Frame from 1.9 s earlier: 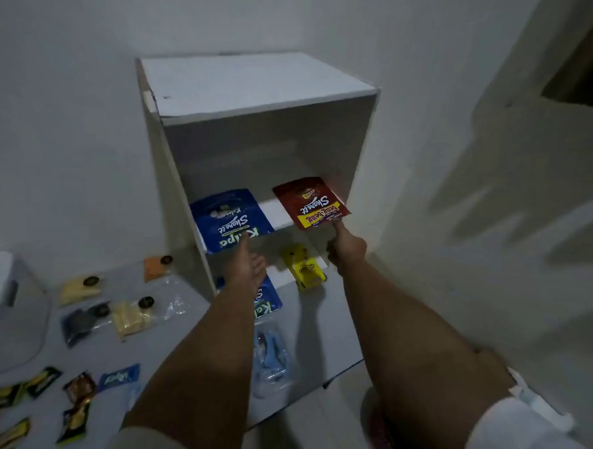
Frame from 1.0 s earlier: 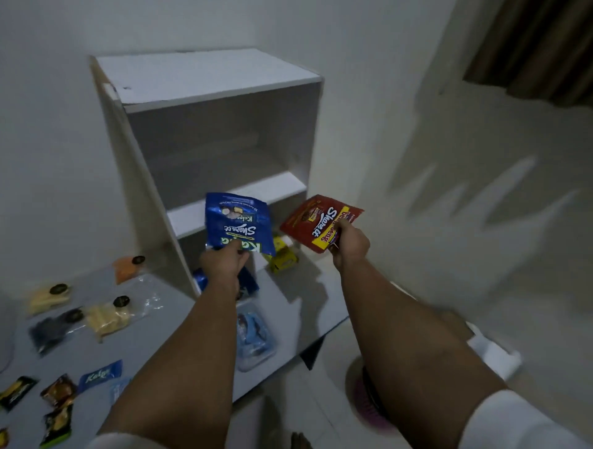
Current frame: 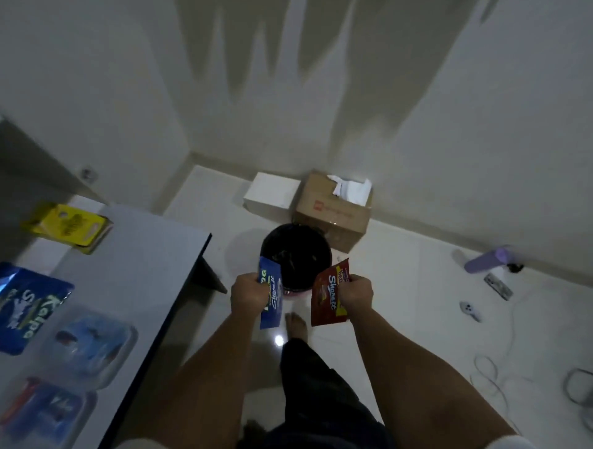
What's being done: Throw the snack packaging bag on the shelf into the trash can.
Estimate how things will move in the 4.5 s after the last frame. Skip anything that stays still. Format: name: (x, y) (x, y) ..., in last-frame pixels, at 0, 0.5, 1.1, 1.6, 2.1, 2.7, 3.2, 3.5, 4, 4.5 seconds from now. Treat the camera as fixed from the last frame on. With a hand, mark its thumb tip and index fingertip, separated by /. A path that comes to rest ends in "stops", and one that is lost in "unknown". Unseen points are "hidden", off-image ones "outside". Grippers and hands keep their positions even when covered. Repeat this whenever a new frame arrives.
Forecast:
blue Kalpa snack pouch: (271, 292) (290, 279) (294, 270) stops
red Share It snack pouch: (330, 293) (314, 226) hidden hidden hidden hidden hidden hidden hidden hidden
blue Kalpa snack pouch: (26, 305) (26, 305) (26, 305) (26, 305) (26, 305) (3, 305) (4, 291) outside (137, 221) (256, 241)
yellow snack package: (69, 225) (69, 225) (69, 225) (69, 225) (69, 225) (60, 225) (58, 226) (74, 221) (215, 220) (318, 240)
left hand: (262, 287)/(263, 294) (288, 234)/(292, 236) (258, 225)/(254, 229) (106, 273)/(98, 272) outside (8, 324)/outside outside outside (100, 240)/(110, 242) (235, 243)/(244, 241)
right hand: (344, 288)/(338, 285) (320, 228)/(318, 231) (293, 219)/(297, 228) (190, 234)/(209, 233) (85, 229)/(102, 232) (58, 239)/(86, 219) (66, 226)/(79, 229) (85, 222)/(93, 225) (225, 225)/(232, 225) (322, 243)/(332, 246)

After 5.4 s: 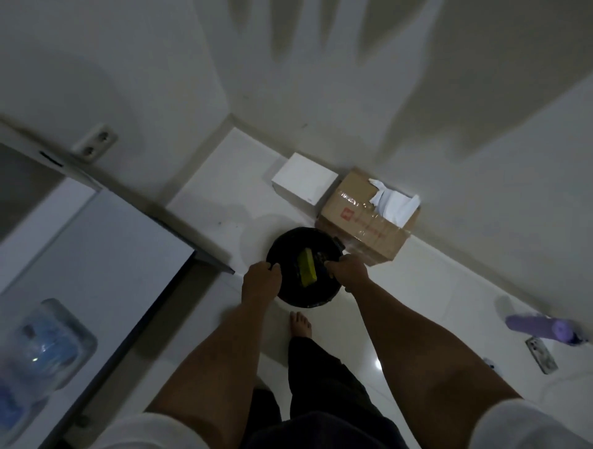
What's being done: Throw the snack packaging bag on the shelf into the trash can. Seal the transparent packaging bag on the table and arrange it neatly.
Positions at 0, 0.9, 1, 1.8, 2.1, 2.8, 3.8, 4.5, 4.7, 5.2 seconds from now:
left hand: (275, 266)/(276, 277) outside outside outside outside outside outside outside outside outside
right hand: (327, 266)/(334, 275) (64, 415)/(87, 403) outside/(36, 431) outside outside outside outside outside outside outside

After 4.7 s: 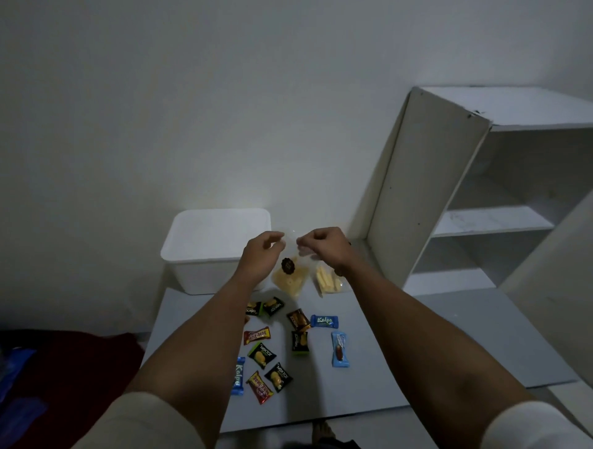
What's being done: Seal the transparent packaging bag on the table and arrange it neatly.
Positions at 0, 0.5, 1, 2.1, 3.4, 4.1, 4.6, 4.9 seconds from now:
clear zip bag of yellow snacks: (290, 269) (295, 273) (292, 279) (327, 283) (392, 269) (383, 271) (384, 273) (388, 276)
left hand: (283, 242)/(284, 235) (284, 237)/(286, 244) (287, 245)/(290, 251) (321, 250)/(328, 258) (393, 237)/(401, 244) (384, 233)/(390, 242) (393, 238)/(401, 249) (397, 242)/(402, 251)
right hand: (301, 241)/(300, 247) (305, 242)/(304, 241) (301, 249)/(297, 251) (334, 253)/(334, 257) (408, 240)/(412, 242) (408, 239)/(402, 241) (406, 247)/(408, 250) (403, 247)/(403, 251)

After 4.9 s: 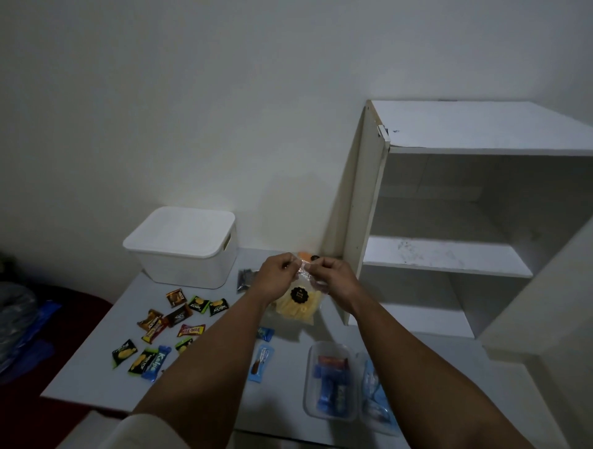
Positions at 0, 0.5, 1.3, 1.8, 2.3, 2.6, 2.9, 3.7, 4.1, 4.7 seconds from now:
clear zip bag of yellow snacks: (298, 296) (302, 288) (305, 284) (299, 282) (275, 290) (259, 279) (236, 275) (241, 273) (258, 251) (252, 242)
left hand: (298, 261)/(301, 271) (298, 260)/(299, 262) (293, 261)/(296, 264) (287, 257)/(289, 265) (266, 270)/(266, 273) (255, 262)/(253, 268) (228, 259)/(231, 264) (234, 261)/(237, 262) (249, 248)/(248, 243) (252, 251)/(246, 245)
right hand: (305, 268)/(308, 272) (305, 260)/(304, 263) (302, 262)/(300, 261) (293, 270)/(296, 269) (275, 274)/(275, 271) (259, 265)/(261, 265) (236, 268)/(237, 267) (252, 274)/(253, 268) (271, 255)/(266, 251) (272, 242)/(269, 240)

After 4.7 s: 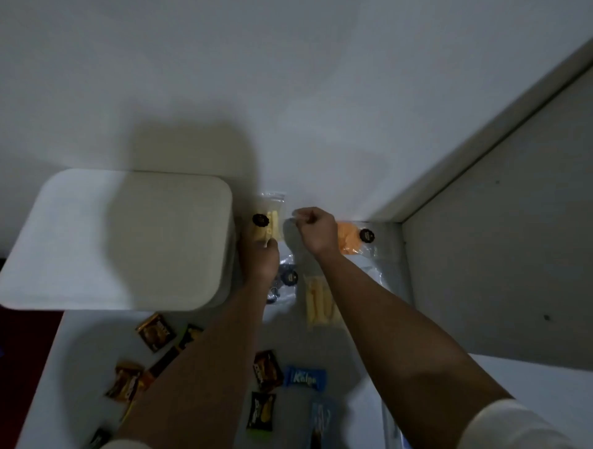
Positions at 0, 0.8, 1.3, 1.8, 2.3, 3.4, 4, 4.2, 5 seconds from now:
clear zip bag of dark snacks: (284, 280) (283, 277) (287, 307) outside outside outside outside outside outside
left hand: (270, 241)/(254, 225) (276, 287)/(270, 272) (273, 277)/(273, 303) (272, 443)/outside outside outside outside outside outside
right hand: (301, 222)/(294, 217) (324, 270)/(322, 270) (299, 284)/(295, 291) (317, 410)/(310, 392) (290, 445)/(289, 438) outside outside outside outside

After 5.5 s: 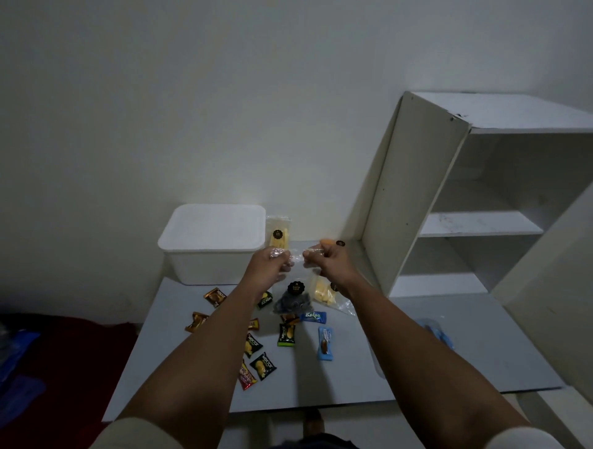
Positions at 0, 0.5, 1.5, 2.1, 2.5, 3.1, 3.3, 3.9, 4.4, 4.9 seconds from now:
clear zip bag of dark snacks: (295, 290) (294, 291) (296, 284) (296, 291) (289, 286) (299, 281) (290, 290) (308, 276) (304, 276) (297, 272)
left hand: (287, 252)/(291, 257) (290, 253)/(293, 258) (282, 247)/(289, 255) (289, 253)/(294, 263) (280, 243)/(286, 253) (290, 245)/(292, 255) (289, 257)/(293, 257) (299, 241)/(301, 254) (301, 246)/(302, 258) (301, 249)/(302, 261)

